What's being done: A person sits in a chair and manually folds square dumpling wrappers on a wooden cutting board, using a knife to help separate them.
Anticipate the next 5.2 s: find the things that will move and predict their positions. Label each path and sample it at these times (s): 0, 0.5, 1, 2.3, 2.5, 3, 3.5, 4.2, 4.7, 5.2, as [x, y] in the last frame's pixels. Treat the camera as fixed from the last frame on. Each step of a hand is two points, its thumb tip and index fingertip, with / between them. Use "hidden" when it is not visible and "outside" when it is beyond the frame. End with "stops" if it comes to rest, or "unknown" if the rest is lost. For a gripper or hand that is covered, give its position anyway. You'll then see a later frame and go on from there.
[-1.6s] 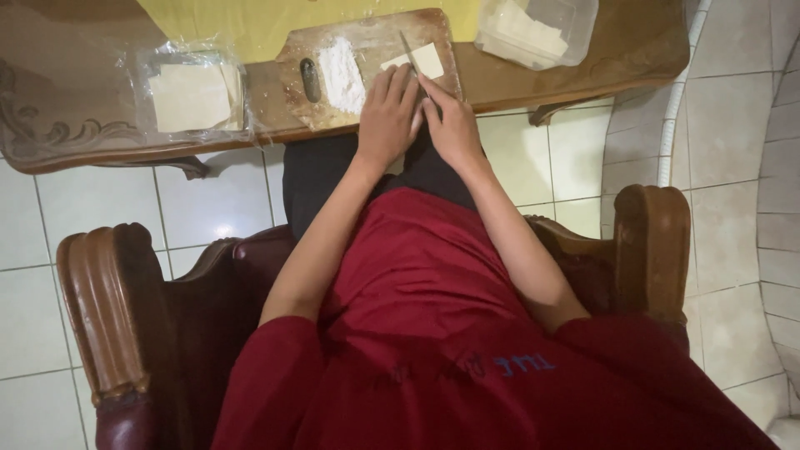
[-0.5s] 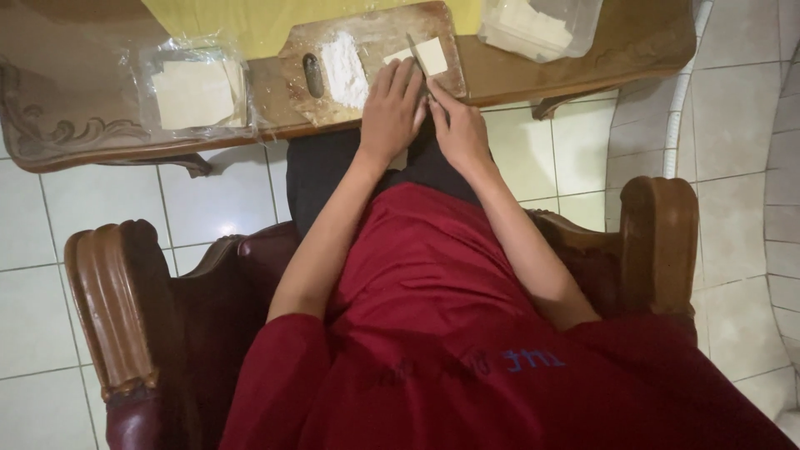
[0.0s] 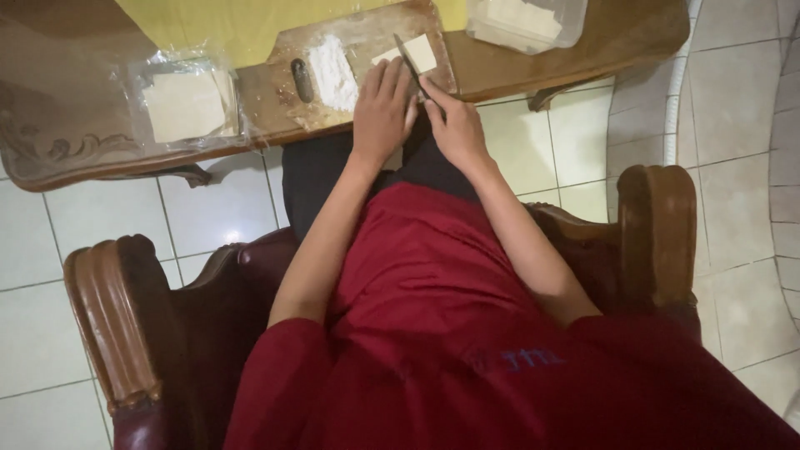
kitchen knife with dark handle: [416, 77] [417, 79] [433, 79] [429, 83] [429, 83] [436, 80] [430, 83] [449, 78] stops
folded dumpling wrapper pieces: [408, 58] [407, 57] [409, 59] [413, 63] [413, 62] [411, 64] [411, 65] [412, 68] stops
left hand: [417, 95]/[408, 66] [415, 95]/[408, 66] [415, 97]/[406, 67] [405, 90]/[396, 66] [402, 93]/[395, 67] [401, 92]/[397, 72] [403, 93]/[395, 73] [413, 103]/[406, 80] [409, 100]/[405, 91] [409, 101]/[413, 97]
right hand: [429, 102]/[421, 78] [430, 104]/[422, 79] [443, 99]/[436, 74] [442, 106]/[435, 82] [441, 106]/[435, 83] [446, 102]/[441, 79] [441, 106]/[436, 83] [456, 100]/[452, 75] stops

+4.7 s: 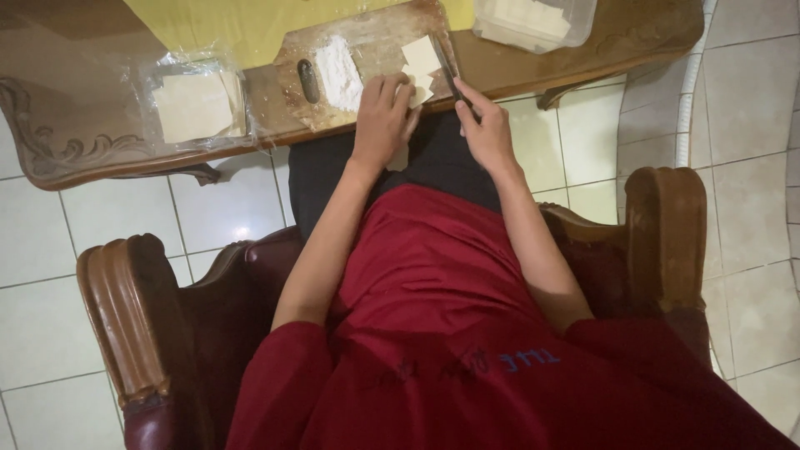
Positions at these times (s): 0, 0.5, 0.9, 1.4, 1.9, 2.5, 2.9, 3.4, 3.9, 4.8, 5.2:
left hand: [415, 100]/[410, 91] [415, 101]/[418, 97] [412, 101]/[418, 94] [405, 79]/[410, 80] [437, 68]/[424, 45] [435, 73]/[401, 45] [426, 75]/[399, 47] [428, 71]/[393, 43] [424, 93]/[429, 57] [431, 98]/[429, 57] [444, 95]/[422, 52]

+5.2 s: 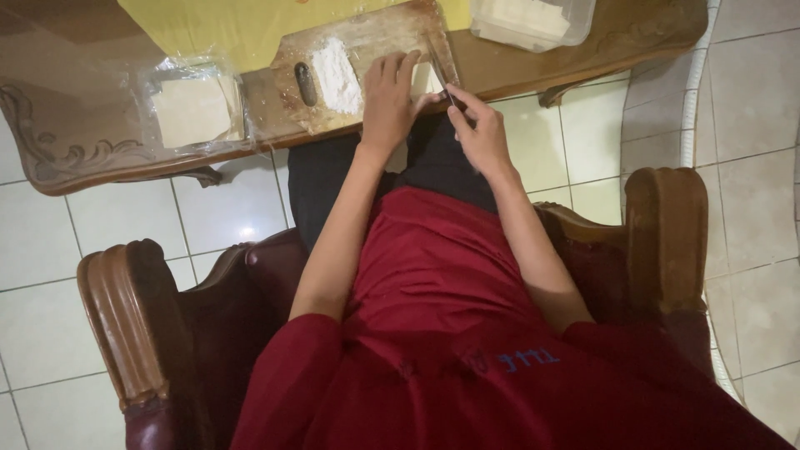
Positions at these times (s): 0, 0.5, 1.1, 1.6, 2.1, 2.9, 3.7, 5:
kitchen knife with dark handle: [444, 82] [441, 84] [444, 83] [449, 84] [445, 87] [440, 91] [452, 87] [471, 79]
folded dumpling wrapper pieces: [425, 80] [423, 79] [424, 79] [420, 70] [415, 73] [415, 72] [415, 75] [399, 72]
left hand: [442, 96]/[418, 54] [434, 94]/[412, 57] [432, 93]/[418, 59] [429, 85]/[409, 50] [425, 86]/[407, 53] [422, 88]/[412, 58] [422, 88]/[412, 60] [397, 72]/[404, 68]
right hand: [451, 107]/[445, 85] [446, 109]/[442, 84] [449, 107]/[446, 82] [454, 106]/[451, 83] [448, 106]/[445, 86] [443, 110]/[440, 90] [450, 105]/[451, 81] [466, 96]/[466, 87]

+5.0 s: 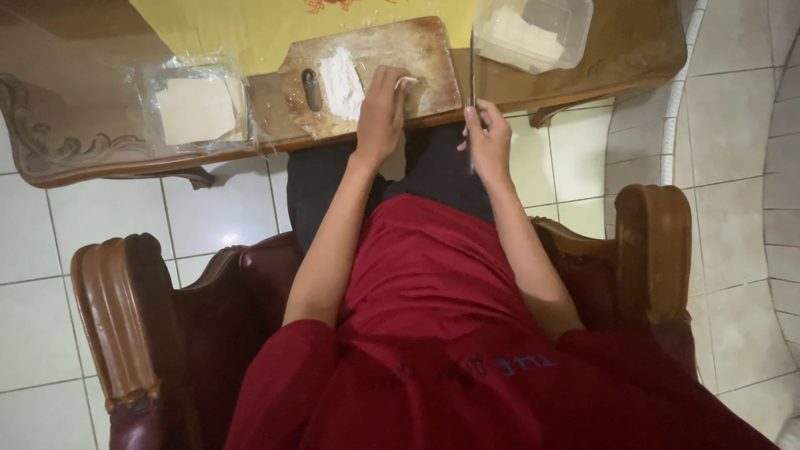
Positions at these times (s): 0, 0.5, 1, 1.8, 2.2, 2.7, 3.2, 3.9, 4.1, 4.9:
kitchen knife with dark handle: [472, 94] [468, 92] [476, 89] [453, 97] [515, 31] [509, 31] [528, 18] [562, 24] [549, 21] [522, 18]
folded dumpling wrapper pieces: [406, 82] [404, 81] [407, 83] [407, 84] [409, 83] [410, 83] [409, 78] [472, 62] [471, 72] [467, 71]
clear plastic container: [532, 30] [532, 30] [532, 30] [532, 30] [530, 28] [526, 27] [528, 24] [563, 20] [562, 19] [532, 33]
left hand: [405, 83]/[411, 79] [403, 82]/[410, 70] [405, 87]/[413, 74] [404, 89]/[414, 77] [407, 87]/[415, 78] [408, 88]/[416, 81] [405, 74]/[416, 67] [468, 56]/[468, 37] [466, 63]/[466, 47] [462, 66]/[456, 47]
right hand: [468, 110]/[467, 102] [468, 109]/[465, 106] [476, 107]/[469, 107] [453, 118]/[455, 114] [496, 50]/[514, 25] [500, 58]/[510, 51] [510, 40]/[526, 32] [538, 39]/[561, 29] [534, 41]/[548, 33] [508, 55]/[518, 28]

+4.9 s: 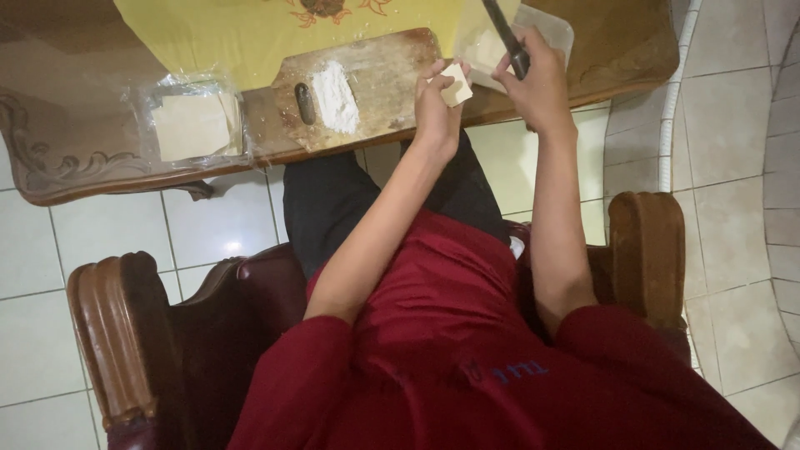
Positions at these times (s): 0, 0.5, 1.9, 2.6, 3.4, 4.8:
kitchen knife with dark handle: [505, 34] [499, 26] [486, 41] [506, 41] [391, 99] [403, 117]
flat square dumpling wrapper: [191, 126] [191, 126] [191, 126] [191, 126] [191, 127] [234, 91]
left hand: [448, 81]/[442, 61] [444, 63]/[444, 49] [437, 70]/[436, 54] [319, 68]/[310, 55] [228, 139]/[227, 124] [188, 106]/[208, 112]
right hand: [493, 69]/[501, 44] [492, 70]/[506, 59] [481, 77]/[493, 71] [511, 80]/[516, 74] [393, 124]/[400, 76] [398, 126]/[405, 85]

